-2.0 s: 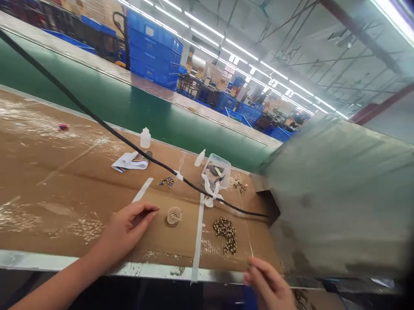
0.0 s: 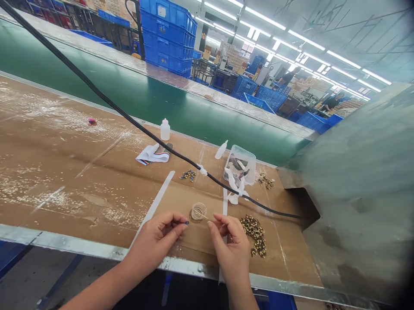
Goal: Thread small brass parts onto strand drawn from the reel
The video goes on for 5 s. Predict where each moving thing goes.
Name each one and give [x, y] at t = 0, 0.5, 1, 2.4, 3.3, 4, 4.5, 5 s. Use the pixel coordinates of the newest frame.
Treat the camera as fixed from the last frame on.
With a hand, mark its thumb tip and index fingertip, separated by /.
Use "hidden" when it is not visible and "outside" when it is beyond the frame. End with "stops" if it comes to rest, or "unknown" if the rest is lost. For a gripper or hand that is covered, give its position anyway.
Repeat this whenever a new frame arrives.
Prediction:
small dark blue part: [187, 222] [186, 223] [186, 222] [187, 224] [187, 224] [185, 223] [188, 226] [191, 230]
right hand: [213, 224]/[214, 218] [209, 216]/[205, 215] [221, 216]/[217, 220] [215, 226]/[210, 227] [220, 219]/[217, 224] [218, 220]/[214, 225] [223, 225]/[220, 220] [258, 249]/[256, 253]

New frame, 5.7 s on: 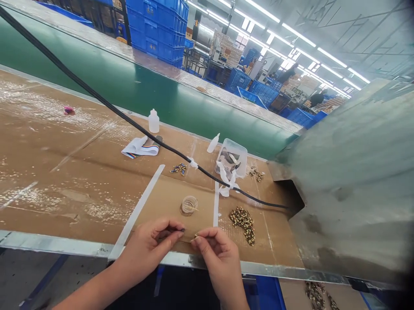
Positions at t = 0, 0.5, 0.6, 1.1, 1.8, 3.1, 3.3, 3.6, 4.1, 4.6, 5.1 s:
small dark blue part: [183, 230] [186, 232] [186, 232] [185, 232] [184, 233] [184, 239] [185, 239] [185, 234] [185, 233] [183, 238] [184, 238]
small brass cap: [195, 236] [190, 230] [191, 230] [188, 231] [187, 232] [187, 237] [187, 237] [188, 233] [188, 231] [185, 235] [186, 236]
left hand: [179, 234]/[182, 232] [180, 234]/[184, 233] [180, 234]/[184, 233] [179, 234]/[185, 234] [178, 232]/[183, 234] [175, 240]/[184, 242] [176, 239]/[184, 241] [178, 234]/[187, 231] [180, 233]/[188, 234] [175, 241]/[185, 240] [177, 237]/[184, 241]
right hand: [198, 238]/[197, 238] [193, 233]/[193, 230] [193, 233]/[193, 232] [190, 235]/[190, 235] [190, 235]/[190, 237] [186, 238]/[189, 244] [187, 238]/[190, 243] [189, 235]/[190, 238] [190, 235]/[188, 236] [187, 237]/[187, 243] [188, 236]/[187, 241]

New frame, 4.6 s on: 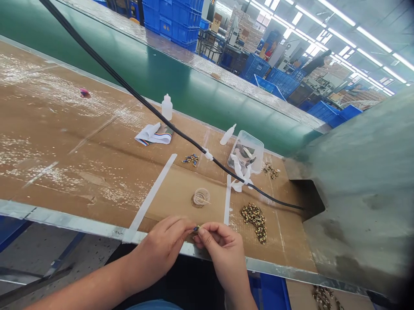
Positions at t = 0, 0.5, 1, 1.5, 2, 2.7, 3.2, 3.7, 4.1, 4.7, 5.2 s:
right hand: [200, 229]/[198, 235] [200, 229]/[198, 234] [200, 229]/[198, 232] [200, 228]/[199, 233] [201, 229]/[199, 233] [202, 229]/[201, 232] [201, 230]/[200, 233] [202, 230]/[200, 233] [202, 229]/[200, 232] [204, 230]/[202, 231] [206, 238]/[203, 235]

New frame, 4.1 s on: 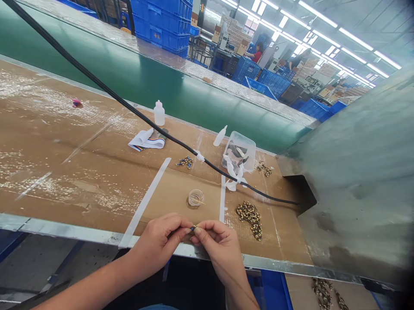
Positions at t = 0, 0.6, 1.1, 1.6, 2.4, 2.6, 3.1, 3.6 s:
small dark blue part: [192, 230] [193, 227] [193, 228] [193, 229] [194, 232] [194, 232] [192, 227] [189, 221]
small brass cap: [194, 227] [196, 226] [194, 233] [194, 233] [196, 232] [196, 232] [195, 226] [191, 215]
left hand: [187, 228]/[193, 233] [188, 229]/[195, 229] [187, 230]/[194, 229] [187, 228]/[193, 229] [187, 233]/[196, 233] [187, 233]/[194, 235] [192, 228]/[192, 235] [190, 216]/[193, 231]
right hand: [195, 229]/[195, 232] [198, 230]/[196, 231] [200, 237]/[197, 234] [201, 237]/[197, 234] [201, 236]/[197, 237] [200, 235]/[196, 239] [206, 230]/[202, 229] [206, 228]/[200, 229]

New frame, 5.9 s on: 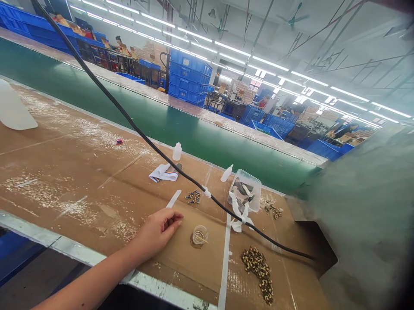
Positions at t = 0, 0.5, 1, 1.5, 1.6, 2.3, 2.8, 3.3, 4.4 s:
small dark blue part: hidden hidden hidden [205, 265] [204, 263] [200, 260] [190, 252] [186, 238] [189, 245]
left hand: [180, 221]/[183, 220] [180, 222]/[183, 221] [192, 252]/[197, 246] [201, 269]/[208, 264] [201, 269]/[207, 264] [200, 262]/[204, 256] [191, 251]/[191, 252] [187, 238]/[188, 236] [189, 248]/[191, 242]

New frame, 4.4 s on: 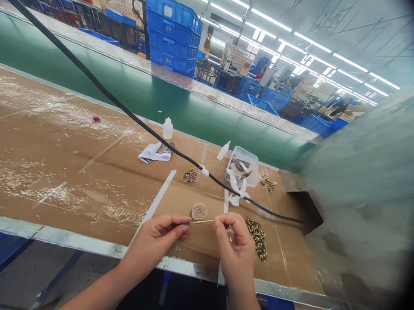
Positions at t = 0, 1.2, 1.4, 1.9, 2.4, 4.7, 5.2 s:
right hand: [219, 221]/[216, 227] [219, 225]/[215, 226] [215, 219]/[212, 218] [222, 221]/[219, 224] [212, 224]/[209, 230] unknown

